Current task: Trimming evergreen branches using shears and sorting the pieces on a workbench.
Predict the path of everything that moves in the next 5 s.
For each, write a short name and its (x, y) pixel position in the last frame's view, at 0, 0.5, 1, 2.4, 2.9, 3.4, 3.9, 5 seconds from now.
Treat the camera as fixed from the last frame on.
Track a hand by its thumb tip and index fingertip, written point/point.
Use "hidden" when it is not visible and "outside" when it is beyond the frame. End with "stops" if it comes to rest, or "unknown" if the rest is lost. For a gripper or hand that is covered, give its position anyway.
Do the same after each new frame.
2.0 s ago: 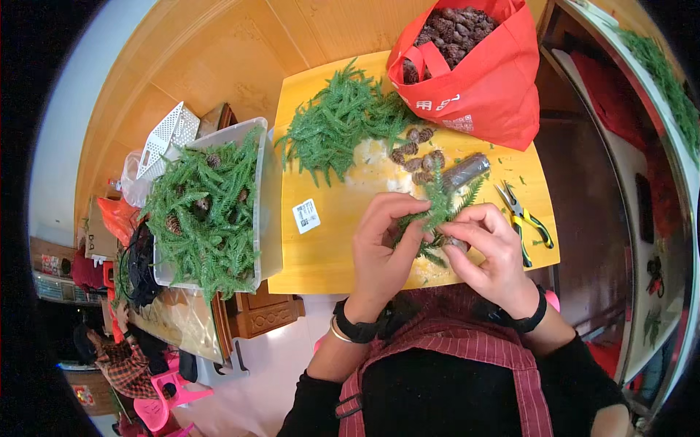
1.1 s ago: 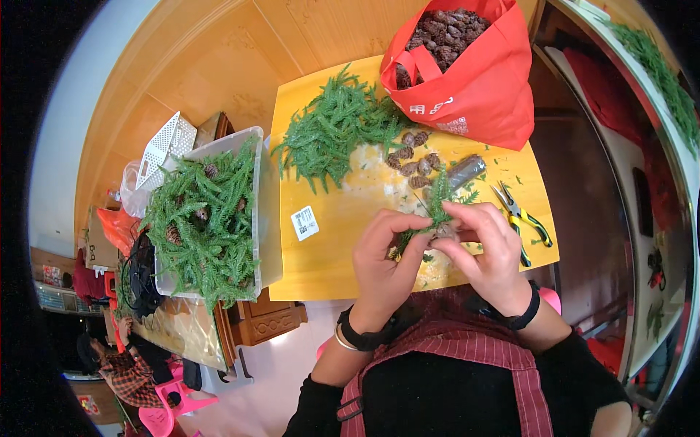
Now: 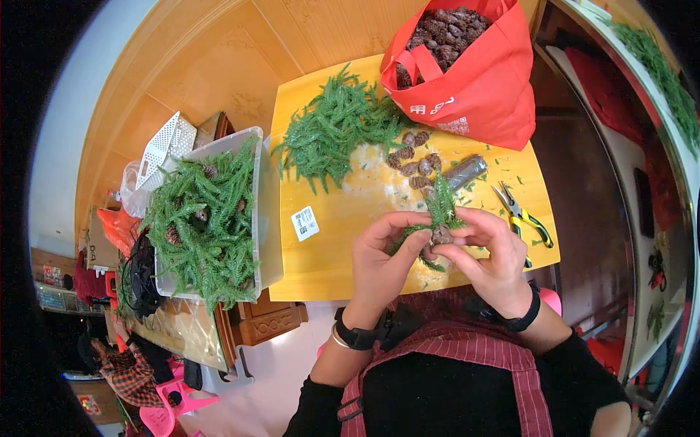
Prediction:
evergreen sprig bundle with wired pine cone: (437, 226) (445, 242) (445, 251) (434, 227) (440, 237) (443, 239) (450, 220) (439, 225)
left hand: (423, 236)/(423, 221) (440, 261)/(426, 244) (438, 265)/(431, 252) (440, 266)/(438, 258) (440, 250)/(421, 235) (437, 250)/(420, 231) (444, 251)/(443, 244) (437, 264)/(443, 265)
right hand: (441, 251)/(457, 212) (460, 242)/(477, 196) (464, 248)/(466, 238) (453, 247)/(467, 221) (451, 256)/(468, 206) (452, 254)/(469, 209) (461, 246)/(470, 233) (459, 258)/(470, 255)

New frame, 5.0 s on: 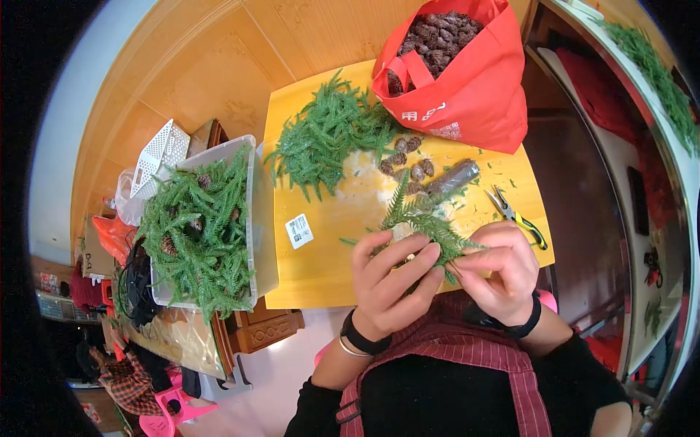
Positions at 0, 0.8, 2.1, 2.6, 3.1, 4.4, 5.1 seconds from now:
evergreen sprig bundle with wired pine cone: (433, 232) (446, 242) (444, 252) (443, 250) (441, 249) (445, 229) (432, 265)
left hand: (431, 270)/(438, 271) (439, 264)/(434, 259) (445, 275)/(432, 236) (442, 265)/(435, 219) (440, 258)/(438, 239) (441, 256)/(444, 255) (417, 261)/(402, 241)
right hand: (453, 263)/(464, 261) (464, 251)/(469, 242) (462, 243)/(463, 231) (467, 242)/(469, 229) (467, 242)/(467, 232) (461, 255)/(476, 224) (532, 237)/(536, 228)

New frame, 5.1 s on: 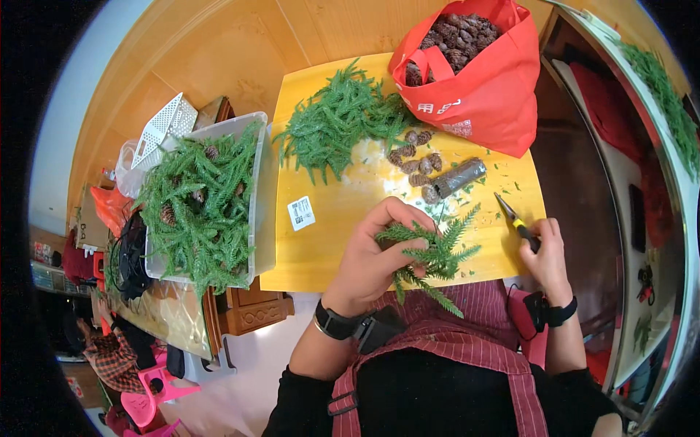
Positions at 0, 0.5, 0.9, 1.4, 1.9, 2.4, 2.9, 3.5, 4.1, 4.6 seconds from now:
evergreen sprig bundle with wired pine cone: (437, 253) (437, 270) (436, 272) (433, 276) (435, 233) (431, 244) (433, 257) (430, 226) (426, 249) (427, 239)
yellow and black needle-nose pliers: (517, 223) (510, 234) (500, 249) (497, 249) (495, 229) (499, 235) (500, 236) (498, 223) (496, 233) (496, 229)
left hand: (423, 248)/(410, 227) (429, 262)/(416, 244) (434, 266)/(422, 247) (433, 264)/(421, 246) (428, 236)/(422, 230) (429, 245)/(417, 234) (429, 252)/(421, 233) (426, 230)/(414, 218) (422, 242)/(412, 223) (420, 238)/(408, 222)
right hand: (531, 240)/(536, 232) (524, 262)/(532, 250) (515, 271)/(523, 257) (509, 264)/(520, 254) (507, 250)/(526, 247) (516, 265)/(518, 250) (512, 260)/(526, 244) (514, 254)/(528, 245) (509, 261)/(516, 247) (509, 262)/(522, 254)

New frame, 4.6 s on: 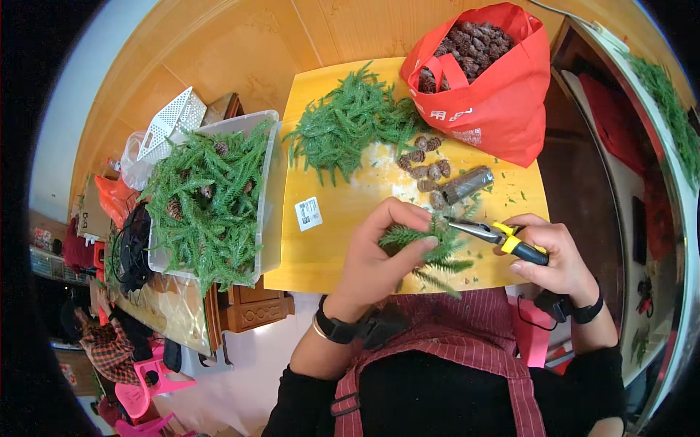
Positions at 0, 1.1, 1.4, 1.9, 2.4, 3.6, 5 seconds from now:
evergreen sprig bundle with wired pine cone: (435, 245) (434, 246) (435, 273) (438, 232) (437, 272) (437, 275) (433, 241)
yellow and black needle-nose pliers: (502, 237) (503, 238) (498, 248) (503, 234) (498, 249) (495, 251) (501, 239)
left hand: (428, 243)/(418, 228) (430, 248)/(414, 230) (430, 257)/(416, 242) (430, 242)/(423, 237) (434, 259)/(422, 239) (430, 259)/(422, 242) (429, 241)/(423, 232)
right hand: (514, 270)/(526, 262) (514, 272)/(528, 259) (510, 282)/(519, 265) (514, 274)/(527, 261) (509, 282)/(519, 266) (509, 287)/(521, 273) (507, 272)/(522, 263)

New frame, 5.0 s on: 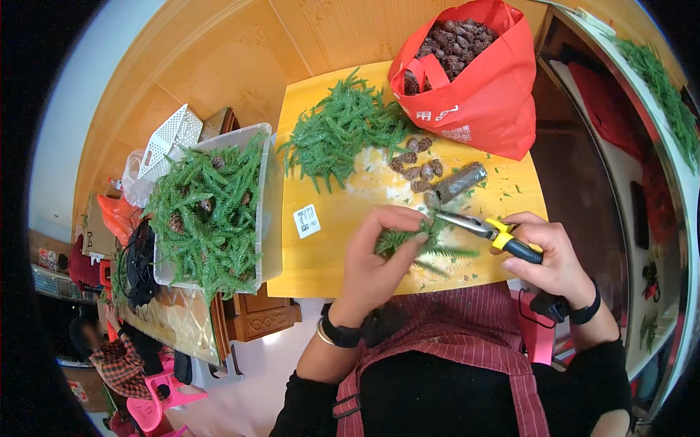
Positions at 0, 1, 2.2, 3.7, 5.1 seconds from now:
evergreen sprig bundle with wired pine cone: (424, 238) (432, 216) (434, 225) (424, 256) (425, 248)
left hand: (421, 239)/(414, 230) (416, 234)/(422, 231) (421, 236)/(420, 230) (426, 255)/(427, 238) (424, 247)/(427, 228)

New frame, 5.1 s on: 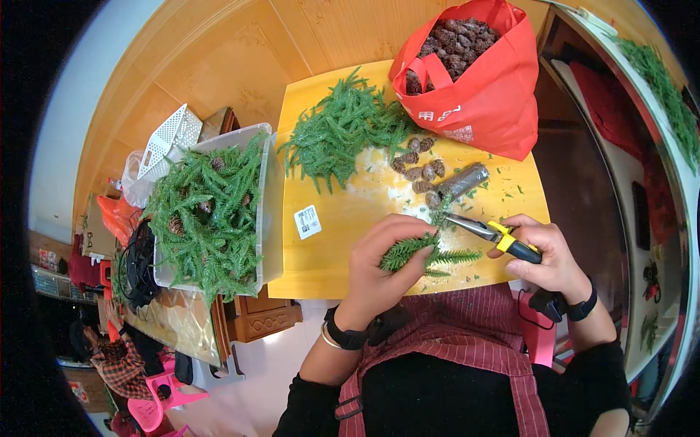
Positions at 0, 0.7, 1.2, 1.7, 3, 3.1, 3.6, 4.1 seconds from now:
evergreen sprig bundle with wired pine cone: (427, 251) (431, 235) (429, 252) (424, 255) (432, 263) (430, 265) (424, 262) (409, 238)
yellow and black needle-nose pliers: (498, 235) (501, 239) (499, 241) (498, 244) (499, 270) (497, 273) (489, 277) (505, 259)
left hand: (425, 251)/(429, 231) (421, 247)/(431, 231) (425, 251)/(428, 234) (426, 255)/(427, 239) (432, 270)/(440, 244) (430, 272)/(440, 248) (430, 268)/(427, 251) (407, 245)/(407, 228)
right hand: (508, 270)/(519, 261) (510, 271)/(514, 263) (509, 274)/(515, 264) (507, 276)/(520, 265) (524, 275)/(514, 289) (524, 271)/(513, 292) (525, 279)/(499, 312) (522, 296)/(524, 290)

